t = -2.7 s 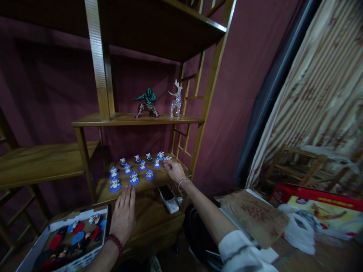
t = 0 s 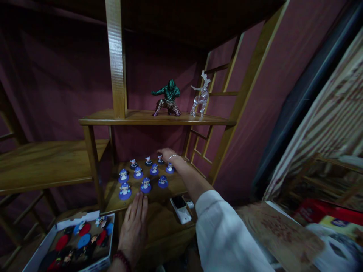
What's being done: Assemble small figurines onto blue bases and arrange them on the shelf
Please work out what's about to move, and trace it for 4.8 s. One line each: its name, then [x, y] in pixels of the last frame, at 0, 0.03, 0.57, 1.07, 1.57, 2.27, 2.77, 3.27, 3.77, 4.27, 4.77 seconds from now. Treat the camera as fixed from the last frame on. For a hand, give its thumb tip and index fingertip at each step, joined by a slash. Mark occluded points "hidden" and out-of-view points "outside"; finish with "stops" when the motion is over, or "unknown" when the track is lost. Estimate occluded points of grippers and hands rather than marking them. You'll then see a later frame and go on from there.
left hand: [145, 221]/[146, 199] [145, 221]/[146, 199] [145, 221]/[145, 198] [144, 223]/[145, 199] [145, 222]/[146, 199] [145, 223]/[145, 199] [144, 223]/[145, 199] [144, 225]/[145, 200] [139, 228]/[145, 201] [137, 231]/[145, 200] [138, 233]/[145, 201]
right hand: [161, 158]/[157, 153] [162, 158]/[157, 152] [173, 161]/[169, 157] [171, 171]/[170, 160] unknown

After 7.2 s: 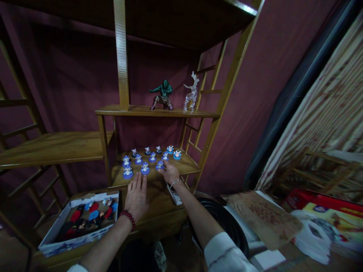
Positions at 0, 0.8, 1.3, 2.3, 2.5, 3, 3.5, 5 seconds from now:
left hand: [143, 197]/[146, 176] [143, 196]/[146, 176] [143, 198]/[145, 176] [139, 203]/[144, 180] [139, 203]/[144, 180] [142, 202]/[145, 180] [143, 202]/[145, 180] [106, 240]/[108, 223]
right hand: [159, 169]/[160, 161] [159, 169]/[160, 161] [159, 169]/[161, 160] [159, 171]/[163, 160] [168, 168]/[165, 161] [170, 166]/[164, 163] [170, 166]/[164, 163] [111, 225]/[103, 224]

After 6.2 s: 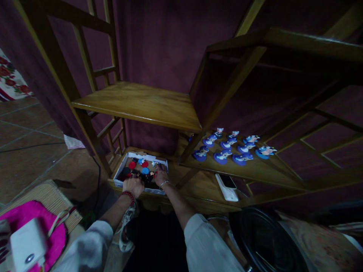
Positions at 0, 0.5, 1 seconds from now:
right hand: [157, 176]/[154, 166] [156, 168]/[154, 162] [156, 165]/[156, 162]

